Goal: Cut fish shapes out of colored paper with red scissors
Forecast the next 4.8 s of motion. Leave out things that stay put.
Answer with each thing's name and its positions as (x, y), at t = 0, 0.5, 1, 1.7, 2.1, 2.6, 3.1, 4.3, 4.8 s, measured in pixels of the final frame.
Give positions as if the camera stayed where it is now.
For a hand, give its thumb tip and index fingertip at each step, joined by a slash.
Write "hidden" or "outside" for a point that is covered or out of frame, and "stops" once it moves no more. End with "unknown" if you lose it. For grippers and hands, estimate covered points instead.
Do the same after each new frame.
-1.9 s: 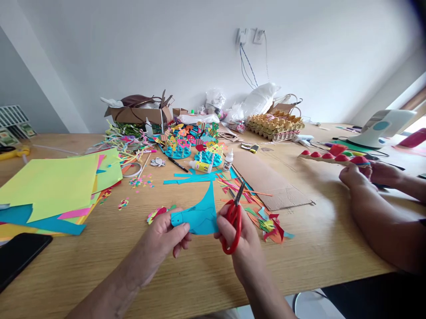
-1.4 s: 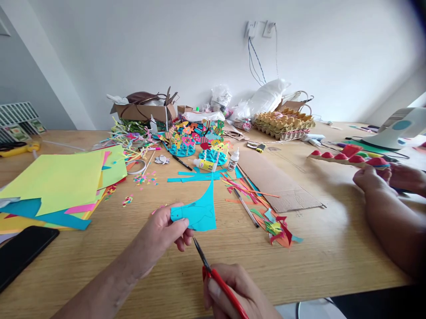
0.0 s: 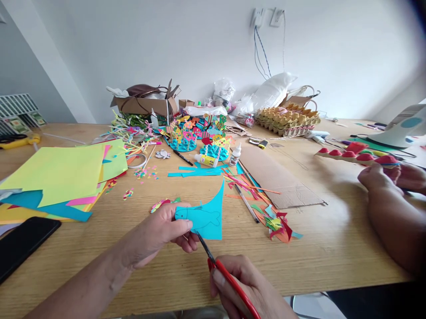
blue paper with fish outline: (204, 220) (205, 221) (206, 223) (208, 225) (208, 226) (205, 224) (198, 212) (204, 221) (204, 219)
red-handled scissors: (220, 269) (221, 268) (220, 270) (219, 270) (219, 271) (219, 271) (222, 266) (227, 263) (226, 261)
left hand: (196, 225)/(201, 230) (196, 227)/(201, 229) (198, 228)/(203, 229) (199, 230)/(207, 233) (198, 231)/(205, 234) (198, 225)/(194, 230) (203, 222)/(202, 221) (218, 227)/(203, 243) (216, 224)/(201, 243)
right hand: (204, 265)/(216, 298) (206, 266)/(218, 300) (203, 267)/(226, 301) (206, 271)/(233, 297) (208, 277)/(232, 299) (210, 271)/(232, 290) (214, 263)/(220, 291) (221, 257)/(212, 281) (220, 256)/(213, 284)

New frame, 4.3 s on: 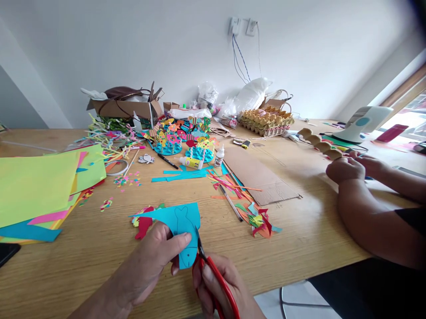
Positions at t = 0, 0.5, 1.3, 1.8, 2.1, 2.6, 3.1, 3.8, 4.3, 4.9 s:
blue paper with fish outline: (183, 227) (183, 224) (183, 225) (183, 226) (185, 229) (184, 229) (186, 237) (185, 240) stops
right hand: (201, 263)/(194, 289) (201, 261)/(196, 291) (198, 261)/(201, 294) (198, 263)/(198, 295) (199, 262)/(201, 294) (200, 264)/(203, 293) (200, 266)/(204, 294) (199, 266)/(203, 294) stops

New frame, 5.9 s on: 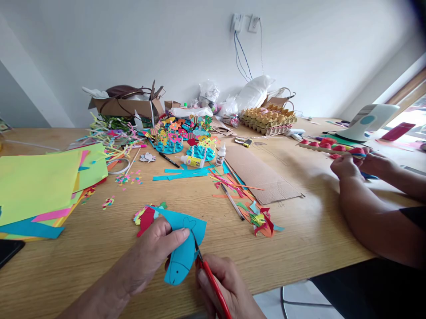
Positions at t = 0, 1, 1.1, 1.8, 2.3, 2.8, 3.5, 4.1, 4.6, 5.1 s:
blue paper with fish outline: (186, 243) (197, 246) (200, 245) (204, 244) (206, 243) (206, 244) (205, 249) (201, 254) (196, 260) (194, 262)
red-handled scissors: (206, 269) (215, 282) (218, 286) (220, 288) (222, 291) (222, 293) (223, 297) (221, 292) (216, 279) (214, 275)
left hand: (196, 229)/(191, 251) (198, 228)/(187, 239) (199, 229)/(188, 240) (193, 229)/(188, 217) (195, 230)/(187, 218) (192, 231)/(186, 219) (193, 229)/(188, 220) (194, 229)/(190, 222) (197, 230)/(191, 223) (203, 234)/(200, 246)
right hand: (198, 265)/(206, 294) (199, 258)/(177, 278) (202, 262)/(178, 274) (205, 260)/(187, 284) (207, 258)/(187, 280) (210, 258)/(185, 282) (208, 264)/(189, 298) (205, 252)/(197, 291) (204, 262)/(204, 294) (201, 262)/(208, 297)

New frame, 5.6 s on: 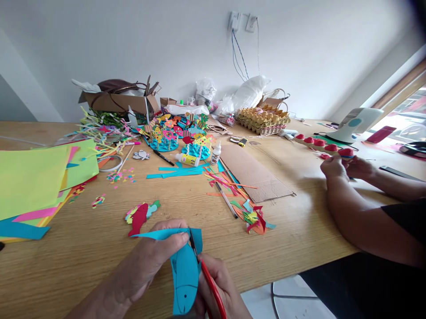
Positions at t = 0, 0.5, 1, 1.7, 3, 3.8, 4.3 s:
blue paper with fish outline: (184, 263) (177, 267) (172, 266) (181, 245) (165, 226) stops
red-handled scissors: (205, 272) (203, 272) (205, 274) (211, 264) (193, 268) (195, 271) (196, 270)
left hand: (193, 233)/(188, 246) (187, 236)/(186, 230) (187, 242)/(181, 246) (197, 233)/(189, 245) (182, 227)/(175, 242) (180, 228)/(177, 240) (180, 229)/(180, 243)
right hand: (196, 263)/(200, 300) (196, 267)/(204, 306) (198, 270)/(210, 301) (203, 256)/(206, 285) (185, 261)/(180, 290) (186, 265)/(191, 294) (187, 263)/(193, 292)

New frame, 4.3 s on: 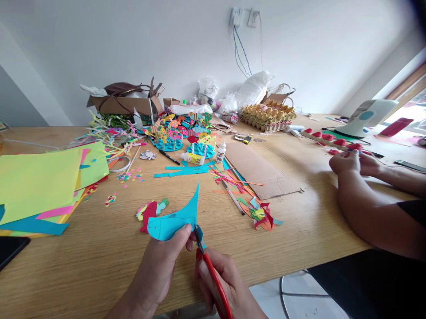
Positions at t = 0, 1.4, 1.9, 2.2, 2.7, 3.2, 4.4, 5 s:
blue paper with fish outline: (176, 222) (178, 219) (179, 219) (181, 221) (177, 236) (184, 242) (194, 251) (194, 252)
red-handled scissors: (207, 263) (207, 265) (207, 264) (210, 263) (210, 266) (215, 262) (215, 265) (216, 267)
left hand: (190, 224)/(190, 238) (192, 228)/(196, 234) (194, 229)/(196, 232) (172, 212)/(182, 209) (187, 230)/(189, 235) (200, 224)/(199, 231) (205, 229)/(196, 243) (205, 227)/(198, 241)
right hand: (199, 255)/(205, 283) (197, 261)/(211, 289) (196, 263)/(212, 287) (201, 262)/(215, 285) (201, 266)/(218, 286) (209, 258)/(210, 282) (209, 263)/(204, 299) (205, 264)/(202, 287)

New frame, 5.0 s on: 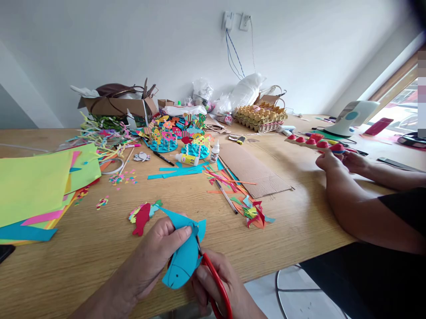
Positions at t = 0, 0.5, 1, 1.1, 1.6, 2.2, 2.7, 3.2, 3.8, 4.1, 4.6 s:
blue paper with fish outline: (185, 252) (189, 253) (190, 253) (189, 253) (187, 255) (184, 259) (177, 259) (173, 260) (170, 259) (168, 258) (166, 258)
left hand: (196, 226)/(189, 241) (196, 227)/(189, 242) (196, 226)/(189, 240) (197, 228)/(187, 241) (196, 226)/(187, 241) (197, 230)/(186, 248) (194, 235)/(182, 247) (190, 240)/(181, 245) (189, 244)/(183, 244) (189, 244)/(184, 246) (186, 247)/(174, 251)
right hand: (196, 264)/(194, 287) (199, 255)/(198, 294) (201, 258)/(199, 293) (200, 258)/(200, 294) (201, 261)/(200, 294) (202, 260)/(204, 295) (198, 266)/(204, 295) (204, 269)/(209, 297) (199, 270)/(217, 292) (196, 274)/(217, 292) (200, 279)/(222, 294)

